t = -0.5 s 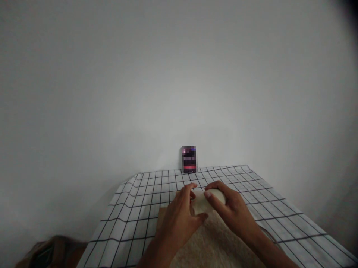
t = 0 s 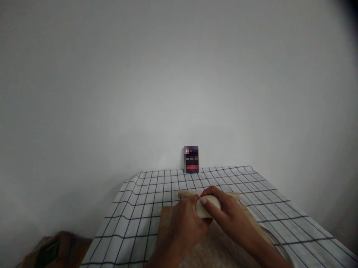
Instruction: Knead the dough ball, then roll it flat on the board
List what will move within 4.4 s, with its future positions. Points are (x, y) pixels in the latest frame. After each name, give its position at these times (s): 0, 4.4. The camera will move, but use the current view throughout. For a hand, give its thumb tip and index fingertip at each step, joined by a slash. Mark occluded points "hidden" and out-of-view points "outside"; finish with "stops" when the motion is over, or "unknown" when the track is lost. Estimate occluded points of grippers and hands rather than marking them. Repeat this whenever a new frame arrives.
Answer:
pale dough ball: (208, 206) (201, 194)
left hand: (212, 213)/(210, 206) (187, 174)/(199, 181)
right hand: (201, 198)/(202, 203) (195, 191)/(192, 180)

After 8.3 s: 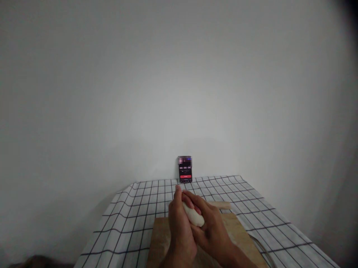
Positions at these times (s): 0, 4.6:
pale dough ball: (192, 215) (202, 210)
left hand: (182, 184)/(187, 207) (211, 199)/(212, 200)
right hand: (184, 219)/(181, 192) (213, 189)/(195, 197)

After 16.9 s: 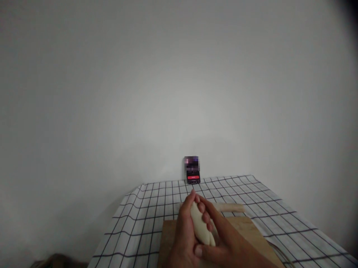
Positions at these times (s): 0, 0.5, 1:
pale dough ball: (201, 225) (194, 211) (197, 217)
left hand: (197, 189)/(198, 203) (184, 185)/(187, 197) unknown
right hand: (197, 252)/(194, 196) (195, 228)/(199, 231) (200, 218)/(205, 245)

